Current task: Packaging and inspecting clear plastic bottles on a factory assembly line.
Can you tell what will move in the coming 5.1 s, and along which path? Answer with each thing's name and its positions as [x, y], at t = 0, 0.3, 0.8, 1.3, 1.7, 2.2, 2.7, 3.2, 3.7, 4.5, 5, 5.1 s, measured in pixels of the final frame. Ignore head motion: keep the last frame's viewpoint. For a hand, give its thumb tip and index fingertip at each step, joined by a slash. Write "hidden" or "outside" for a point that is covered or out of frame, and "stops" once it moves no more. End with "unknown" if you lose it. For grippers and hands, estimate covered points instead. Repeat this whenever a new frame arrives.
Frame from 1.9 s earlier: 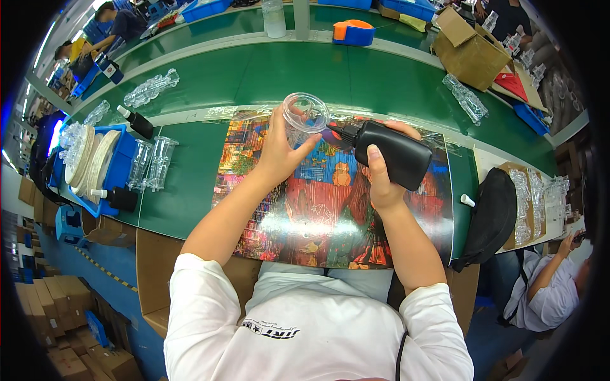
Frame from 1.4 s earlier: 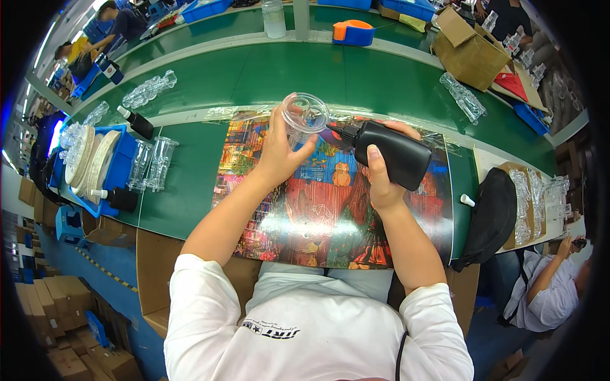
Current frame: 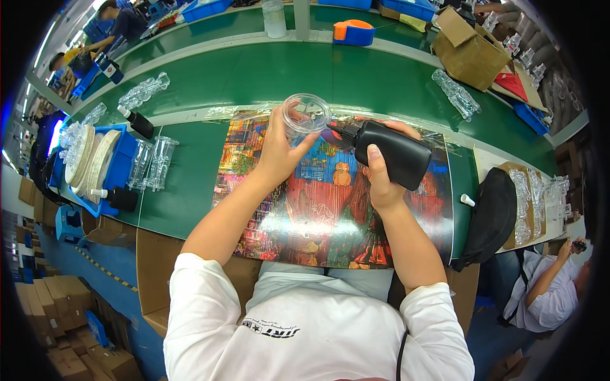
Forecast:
black glue bottle: [392, 154] [392, 155] [391, 155] [391, 156] [389, 156] [387, 157] [397, 150] [384, 118] [360, 113] [349, 122] stops
clear flanged plastic tube: [306, 117] [305, 118] [304, 120] [304, 120] [304, 120] [303, 120] [305, 119] [309, 134] [303, 131] [299, 126] [317, 159] [310, 157]
left hand: [315, 136]/[298, 103] [315, 136]/[297, 107] [317, 137]/[295, 112] [318, 137]/[294, 113] [318, 137]/[294, 112] [319, 138]/[294, 113] [317, 137]/[296, 113] [318, 142]/[307, 114] [320, 143]/[305, 114] [316, 139]/[295, 109] [324, 183]/[303, 131] [324, 186]/[301, 124]

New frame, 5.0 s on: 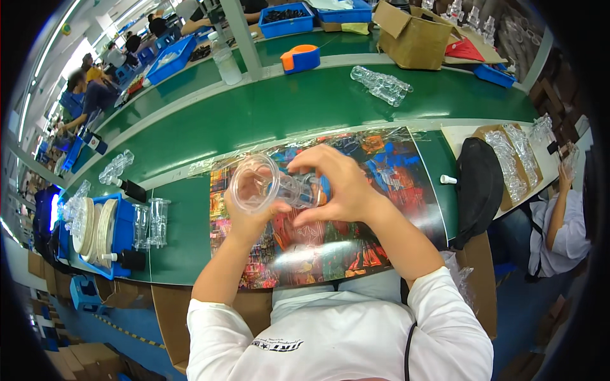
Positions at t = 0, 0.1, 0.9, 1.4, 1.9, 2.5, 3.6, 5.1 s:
black glue bottle: [310, 144] [310, 144] [324, 144] [320, 143] [319, 150] stops
clear flanged plastic tube: [278, 187] [270, 187] [242, 165] [246, 164] [268, 187] [400, 81] [211, 79] [264, 216]
clear rocket-shaped plastic bottle body: [383, 87] [383, 87] [383, 87] [383, 87] [383, 87] [383, 87] [206, 117] [214, 173]
left hand: [290, 206]/[264, 166] [287, 208]/[258, 162] [233, 155]/[233, 132] [241, 156]/[239, 135] [277, 209]/[260, 158] [246, 156]/[252, 135] [185, 146]/[208, 132] [167, 150]/[189, 138]
right hand: [298, 197]/[297, 164] [313, 180]/[311, 147] [319, 157]/[314, 133] [313, 154]/[314, 131] [292, 210]/[287, 176] [399, 72]/[389, 76] [226, 140]/[226, 122] [274, 229]/[272, 233]

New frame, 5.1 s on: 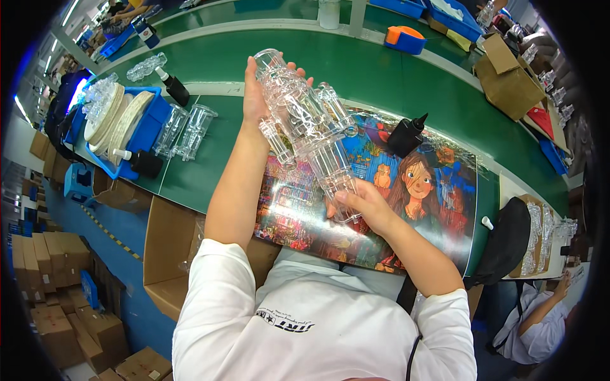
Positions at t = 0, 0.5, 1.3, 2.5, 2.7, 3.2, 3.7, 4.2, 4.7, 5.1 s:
clear flanged plastic tube: [334, 176] [335, 176] [346, 177] [333, 199] [335, 202] [343, 200] [355, 217] [381, 227] [447, 255] [553, 210]
clear rocket-shaped plastic bottle body: [297, 107] [300, 107] [308, 108] [301, 119] [298, 121] [298, 121] [295, 132] [300, 135] [290, 136] [461, 64]
left hand: [249, 59]/[281, 58] [252, 60]/[287, 55] [256, 61]/[293, 57] [268, 67]/[283, 65] [255, 60]/[279, 57] [243, 62]/[274, 56] [222, 65]/[255, 51] [203, 74]/[245, 45] [158, 106]/[197, 39] [204, 30]/outside
right hand: [338, 195]/[330, 196] [338, 195]/[331, 197] [347, 193]/[337, 194] [340, 198]/[334, 196] [337, 202]/[332, 195] [332, 205]/[328, 192] [325, 212]/[324, 193] [324, 215]/[318, 196] [353, 231]/[348, 195] [461, 169]/[472, 125]

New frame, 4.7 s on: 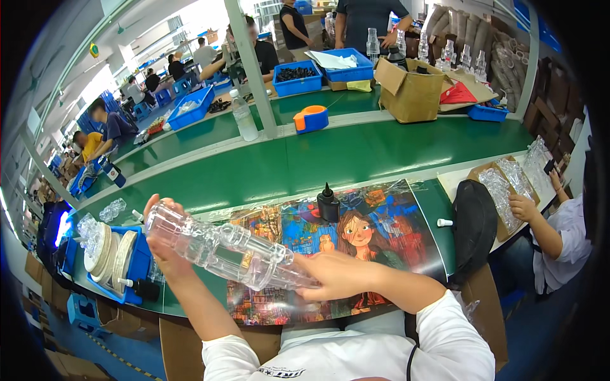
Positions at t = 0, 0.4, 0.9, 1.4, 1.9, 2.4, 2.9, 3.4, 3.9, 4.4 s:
clear flanged plastic tube: [291, 272] [334, 201] [334, 131] [329, 154] [317, 155] [315, 154] [308, 151] stops
clear rocket-shaped plastic bottle body: [214, 246] [237, 185] [291, 132] [295, 160] [286, 162] [285, 161] [268, 162] stops
left hand: [146, 244]/[154, 196] [157, 200]/[143, 167] [255, 137]/[248, 126] [269, 166]/[260, 159] [264, 169]/[254, 162] [257, 169]/[246, 161] [262, 194]/[255, 183] [268, 198]/[265, 189] [273, 199]/[272, 191] [273, 199]/[272, 191]
right hand: [304, 292]/[291, 269] [350, 210]/[333, 178] [349, 140]/[338, 122] [343, 156]/[331, 144] [333, 153]/[324, 144] [334, 154]/[325, 142] [355, 185]/[354, 173] [356, 189]/[354, 182] [347, 212]/[335, 186] [331, 230]/[323, 193]

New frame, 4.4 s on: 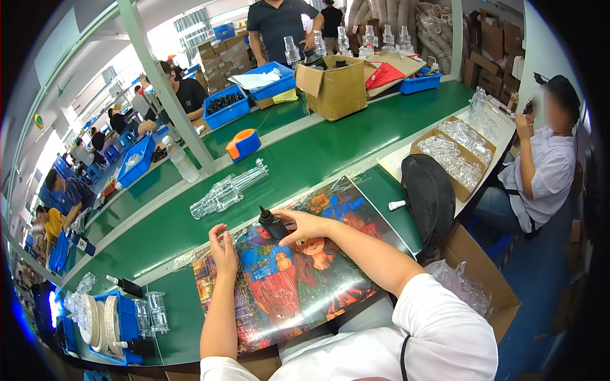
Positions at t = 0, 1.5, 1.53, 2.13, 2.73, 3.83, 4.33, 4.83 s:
black glue bottle: [274, 226] [275, 229] [274, 229] [275, 227] [286, 225] stops
clear flanged plastic tube: hidden hidden hidden hidden hidden outside [214, 368] [203, 362]
clear plastic bag: hidden hidden hidden hidden hidden outside [207, 371] [199, 355]
left hand: [225, 233]/[222, 226] [247, 239]/[250, 248] [247, 239]/[249, 248] [197, 231]/[206, 238] outside/[152, 378] outside [228, 374]/[200, 359] [223, 371]/[182, 354]
right hand: [284, 247]/[268, 214] [278, 243]/[271, 222] [278, 244]/[271, 222] [276, 245]/[270, 222] [290, 236]/[289, 226] [356, 222]/[347, 201] [228, 366]/[216, 362] [201, 354]/[204, 348]

